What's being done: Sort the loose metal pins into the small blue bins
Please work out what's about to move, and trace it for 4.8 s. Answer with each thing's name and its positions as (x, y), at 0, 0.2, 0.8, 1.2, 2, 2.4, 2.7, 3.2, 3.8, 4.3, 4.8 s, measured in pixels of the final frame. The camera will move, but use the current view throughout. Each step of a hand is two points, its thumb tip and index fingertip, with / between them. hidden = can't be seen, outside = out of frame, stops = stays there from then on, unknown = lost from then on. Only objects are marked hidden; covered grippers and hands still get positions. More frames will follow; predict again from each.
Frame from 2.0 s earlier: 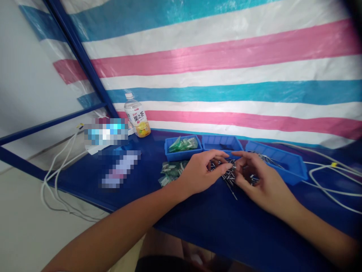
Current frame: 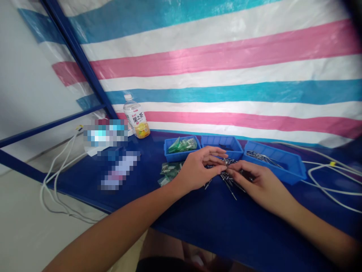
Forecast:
thin metal pin: (228, 164) (238, 153) hidden hidden hidden hidden hidden hidden hidden hidden hidden
thin metal pin: hidden hidden hidden (219, 165) (226, 163) (226, 169) (223, 167) (230, 164) (230, 168) (224, 162) (225, 166)
left hand: (227, 170)/(226, 155) (224, 169)/(226, 163) (217, 173)/(222, 171) (218, 169)/(223, 167) (224, 167)/(228, 163) (227, 176)/(229, 166) (227, 174)/(229, 163) (230, 170)/(226, 158) (227, 169)/(230, 161) (220, 160)/(216, 158) (225, 166)/(217, 160)
right hand: (230, 172)/(226, 172) (236, 161)/(234, 166) (248, 153)/(241, 160) (247, 153)/(240, 160) (241, 157)/(236, 164) (230, 172)/(229, 170) (231, 170)/(233, 169) (231, 174)/(229, 159) (230, 174)/(230, 170) (233, 171)/(232, 168) (230, 172)/(224, 169)

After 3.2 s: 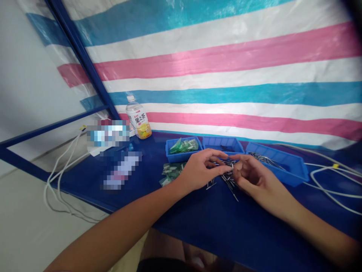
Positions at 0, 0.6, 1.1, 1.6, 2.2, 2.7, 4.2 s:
thin metal pin: (232, 165) (232, 169) (226, 163) (227, 167) (248, 150) hidden hidden
left hand: (231, 171)/(228, 159) (229, 170)/(232, 163) (222, 161)/(218, 159) (227, 167)/(219, 161) (227, 179)/(226, 167) (216, 172)/(222, 171) (221, 165)/(229, 161)
right hand: (233, 175)/(231, 161) (232, 175)/(232, 171) (235, 172)/(233, 169) (232, 173)/(226, 170) (247, 156)/(242, 160) (247, 155)/(240, 165) (236, 166)/(234, 162)

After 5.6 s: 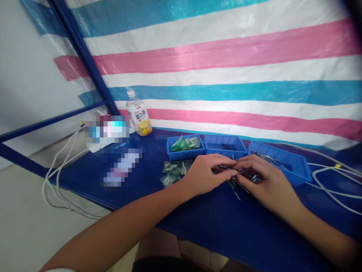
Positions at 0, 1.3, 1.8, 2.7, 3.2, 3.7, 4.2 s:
thin metal pin: (235, 169) (237, 166) (235, 167) (241, 160) hidden hidden hidden
left hand: (235, 172)/(239, 164) (236, 170)/(235, 155) (233, 170)/(238, 163) (232, 172)/(230, 163) (224, 163)/(222, 165) (227, 170)/(226, 169) (231, 173)/(235, 165)
right hand: (235, 173)/(235, 172) (239, 172)/(237, 160) (237, 171)/(231, 167) (247, 165)/(244, 161) (244, 175)/(238, 168) (239, 178)/(227, 174) (242, 168)/(237, 159)

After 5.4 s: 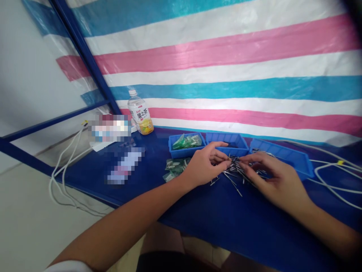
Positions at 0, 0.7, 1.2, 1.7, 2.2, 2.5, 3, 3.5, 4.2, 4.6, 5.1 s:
thin metal pin: (234, 160) (234, 164) (237, 163) (233, 162) (233, 164) (233, 164) (262, 143) hidden hidden hidden hidden
left hand: (232, 166)/(230, 147) (240, 174)/(235, 159) (235, 168)/(240, 159) (231, 163)/(228, 158) (234, 168)/(224, 159) (234, 166)/(226, 156) (236, 175)/(232, 162) (223, 168)/(227, 165) (221, 158)/(227, 153) (223, 158)/(225, 158) (224, 158)/(226, 157)
right hand: (243, 168)/(241, 163) (239, 173)/(235, 166) (243, 168)/(240, 166) (239, 169)/(237, 165) (240, 170)/(233, 167) (236, 171)/(232, 170) (260, 148)/(260, 154) (253, 150)/(250, 160) (248, 156)/(246, 165) stops

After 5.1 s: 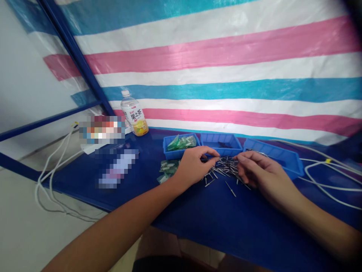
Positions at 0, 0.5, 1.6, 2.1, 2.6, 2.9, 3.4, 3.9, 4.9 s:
thin metal pin: (218, 157) (216, 155) (227, 169) (232, 161) (233, 163) (227, 162) (230, 163) (233, 152) hidden
left hand: (218, 159)/(220, 158) (214, 153)/(213, 137) (224, 171)/(234, 161) (227, 165)/(232, 157) (228, 166)/(236, 160) (225, 163)/(228, 161) (226, 165)/(228, 154) (227, 166)/(228, 155) (220, 162)/(224, 160)
right hand: (238, 157)/(239, 165) (237, 158)/(238, 166) (230, 174)/(233, 175) (239, 168)/(237, 163) (233, 167)/(235, 163) (233, 168)/(230, 164) (234, 168)/(231, 167) (234, 161)/(233, 165) (250, 149)/(246, 158)

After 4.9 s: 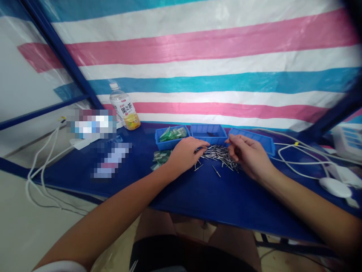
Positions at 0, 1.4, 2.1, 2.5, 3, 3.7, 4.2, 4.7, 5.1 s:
thin metal pin: (207, 147) (215, 151) (211, 148) (216, 148) (215, 150) (213, 146) (214, 143) (238, 133) hidden
left hand: (206, 149)/(210, 147) (211, 151)/(218, 146) (212, 151)/(209, 148) (216, 153)/(213, 146) (213, 151)/(220, 144) (211, 148)/(203, 144) (214, 152)/(210, 136) (208, 160)/(209, 152) (204, 155)/(208, 152)
right hand: (230, 135)/(228, 143) (216, 156)/(218, 152) (220, 152)/(218, 149) (219, 155)/(218, 143) (218, 153)/(218, 153) (217, 151)/(215, 147) (216, 151)/(213, 154) (237, 132)/(230, 138) (233, 134)/(227, 143)

